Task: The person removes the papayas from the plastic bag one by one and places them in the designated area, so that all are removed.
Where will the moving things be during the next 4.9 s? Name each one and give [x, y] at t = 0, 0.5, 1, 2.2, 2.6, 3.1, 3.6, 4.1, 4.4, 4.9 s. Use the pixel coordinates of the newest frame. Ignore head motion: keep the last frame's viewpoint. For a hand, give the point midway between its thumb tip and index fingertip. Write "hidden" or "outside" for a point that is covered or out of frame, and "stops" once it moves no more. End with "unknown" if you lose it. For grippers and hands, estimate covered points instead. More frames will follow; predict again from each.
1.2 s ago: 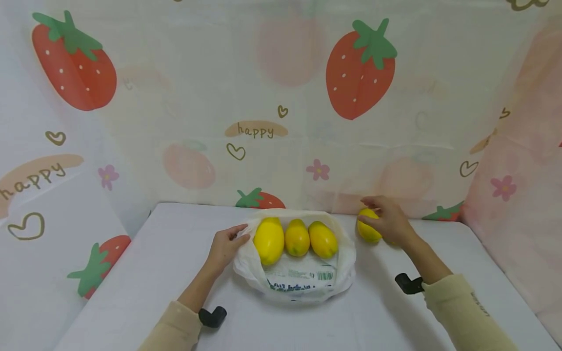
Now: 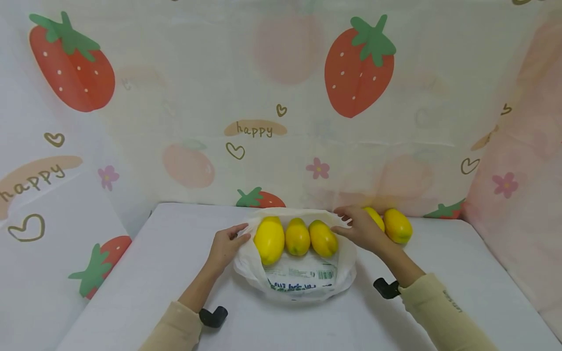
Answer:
right hand: [325, 217] [316, 225] [313, 229] [312, 232] [314, 230] [316, 231] [316, 231] [317, 229] stops

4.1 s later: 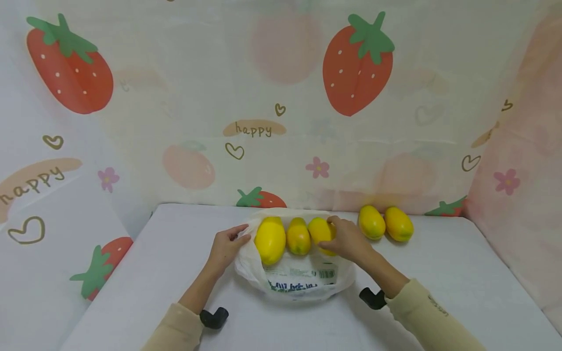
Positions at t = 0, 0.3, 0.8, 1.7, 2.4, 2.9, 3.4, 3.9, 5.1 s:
yellow papaya: [322, 236] [323, 235] [326, 233] [332, 226] [334, 223] [339, 221] [347, 218] [359, 219] [376, 212]
right hand: [317, 228] [318, 228] [320, 226] [325, 220] [328, 217] [333, 215] [341, 214] [352, 214] [367, 206]

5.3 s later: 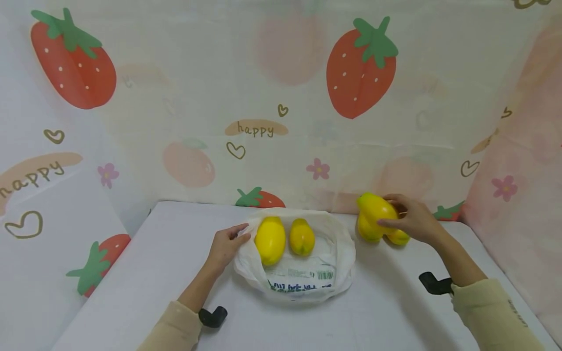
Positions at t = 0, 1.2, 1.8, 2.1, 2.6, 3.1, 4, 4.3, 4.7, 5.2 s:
yellow papaya: [378, 214] [402, 207] [413, 208] [417, 209] [423, 214] [425, 221] [420, 227] stops
right hand: [370, 207] [392, 201] [402, 202] [406, 202] [411, 207] [415, 214] [410, 220] stops

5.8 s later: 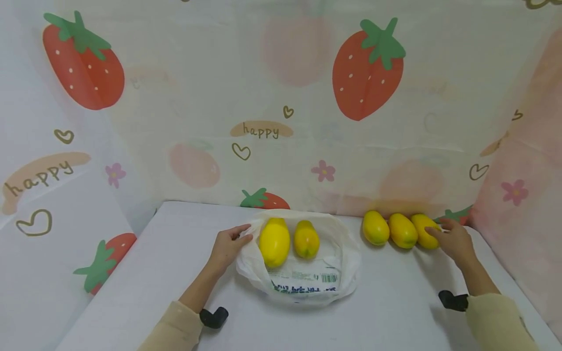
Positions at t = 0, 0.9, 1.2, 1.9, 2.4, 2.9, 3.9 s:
right hand: [419, 219] [393, 205] [384, 207] [365, 210] [344, 213] [331, 217] [309, 228]

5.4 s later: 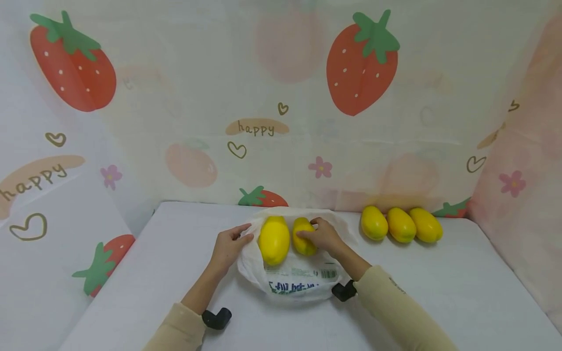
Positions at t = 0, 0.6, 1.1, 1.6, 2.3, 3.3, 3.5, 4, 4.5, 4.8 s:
yellow papaya: [305, 237] [307, 237] [308, 238] [309, 238] [312, 237] [317, 235] [319, 234] [321, 231] [322, 228] [325, 227]
right hand: [300, 226] [300, 226] [301, 227] [302, 228] [304, 228] [310, 226] [310, 225] [312, 222] [314, 220] [316, 219]

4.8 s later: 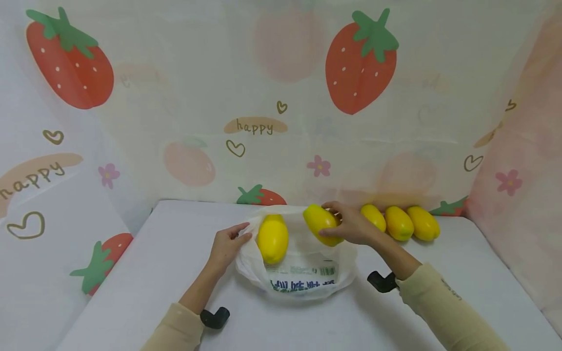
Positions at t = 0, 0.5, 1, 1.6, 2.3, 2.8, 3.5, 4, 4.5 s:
yellow papaya: [323, 225] [331, 221] [344, 216] [358, 216] [373, 221] [384, 230] [390, 242] [391, 247] [393, 249]
right hand: [314, 217] [321, 213] [334, 209] [347, 208] [362, 213] [371, 220] [378, 231] [378, 236] [380, 239]

